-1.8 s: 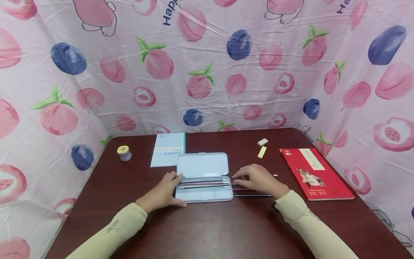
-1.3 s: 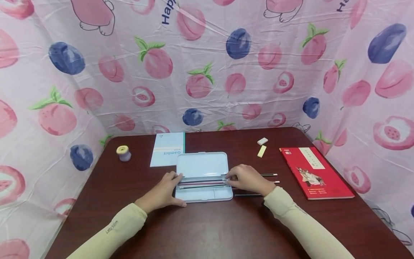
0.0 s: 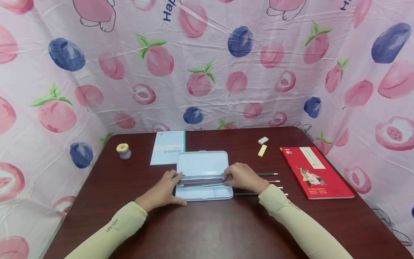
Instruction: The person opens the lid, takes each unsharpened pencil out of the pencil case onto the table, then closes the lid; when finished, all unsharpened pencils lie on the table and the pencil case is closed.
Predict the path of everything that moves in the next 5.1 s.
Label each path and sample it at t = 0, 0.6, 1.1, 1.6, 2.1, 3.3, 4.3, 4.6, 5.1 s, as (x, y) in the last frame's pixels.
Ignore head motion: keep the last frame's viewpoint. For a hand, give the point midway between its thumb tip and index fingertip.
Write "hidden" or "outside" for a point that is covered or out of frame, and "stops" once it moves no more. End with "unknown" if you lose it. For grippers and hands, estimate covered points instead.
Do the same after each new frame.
black pencil: (201, 181) (203, 180) (209, 181) (228, 179) (246, 175) (251, 168) stops
right hand: (228, 184) (228, 180) (234, 180) (252, 180) (270, 176) (271, 168) (254, 165) (236, 174) (227, 178)

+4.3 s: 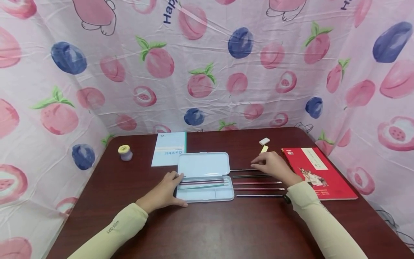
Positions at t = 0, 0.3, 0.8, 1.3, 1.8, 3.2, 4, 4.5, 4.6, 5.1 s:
pink-red striped pencil: (203, 183) (203, 183) (203, 183) (202, 183) (203, 183) (218, 181) (243, 192) (254, 200) (256, 201) (260, 202)
right hand: (255, 166) (237, 175) (228, 180) (227, 182) (227, 183) (242, 180) (269, 191) (281, 197) (283, 198) (285, 203)

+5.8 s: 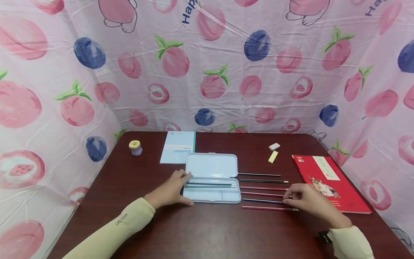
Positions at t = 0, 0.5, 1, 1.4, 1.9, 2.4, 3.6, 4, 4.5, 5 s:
dark blue striped pencil: (210, 183) (210, 183) (210, 183) (210, 184) (210, 184) (210, 184) (233, 182) (253, 177) (258, 170) (260, 167)
right hand: (287, 202) (254, 187) (237, 187) (234, 186) (234, 187) (235, 188) (258, 183) (278, 178) (283, 172) (284, 170)

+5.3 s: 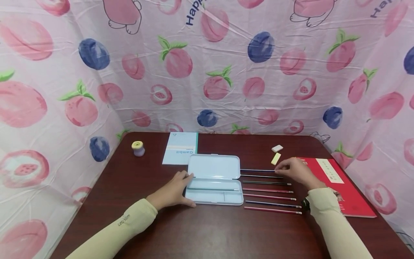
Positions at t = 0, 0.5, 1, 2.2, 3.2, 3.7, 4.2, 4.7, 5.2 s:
teal green pencil: (212, 189) (212, 189) (212, 189) (212, 186) (212, 185) (228, 183) (245, 194) (259, 209) (268, 214)
right hand: (279, 172) (276, 173) (263, 167) (234, 184) (236, 184) (252, 186) (269, 198) (284, 211) (291, 217)

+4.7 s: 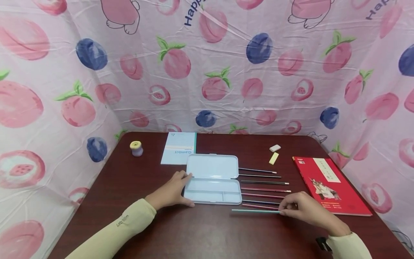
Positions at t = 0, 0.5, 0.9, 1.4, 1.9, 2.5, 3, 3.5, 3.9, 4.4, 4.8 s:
light blue pencil case: (213, 179) (213, 179) (213, 179) (213, 179) (213, 179) (213, 179) (213, 179) (213, 179) (213, 185) (212, 191) (212, 191)
teal green pencil: (259, 211) (268, 215) (270, 215) (271, 220) stops
right hand: (283, 213) (291, 218) (292, 218) (285, 210) (260, 192) (240, 151) (233, 154) (233, 155) (235, 169) (236, 199) (233, 199)

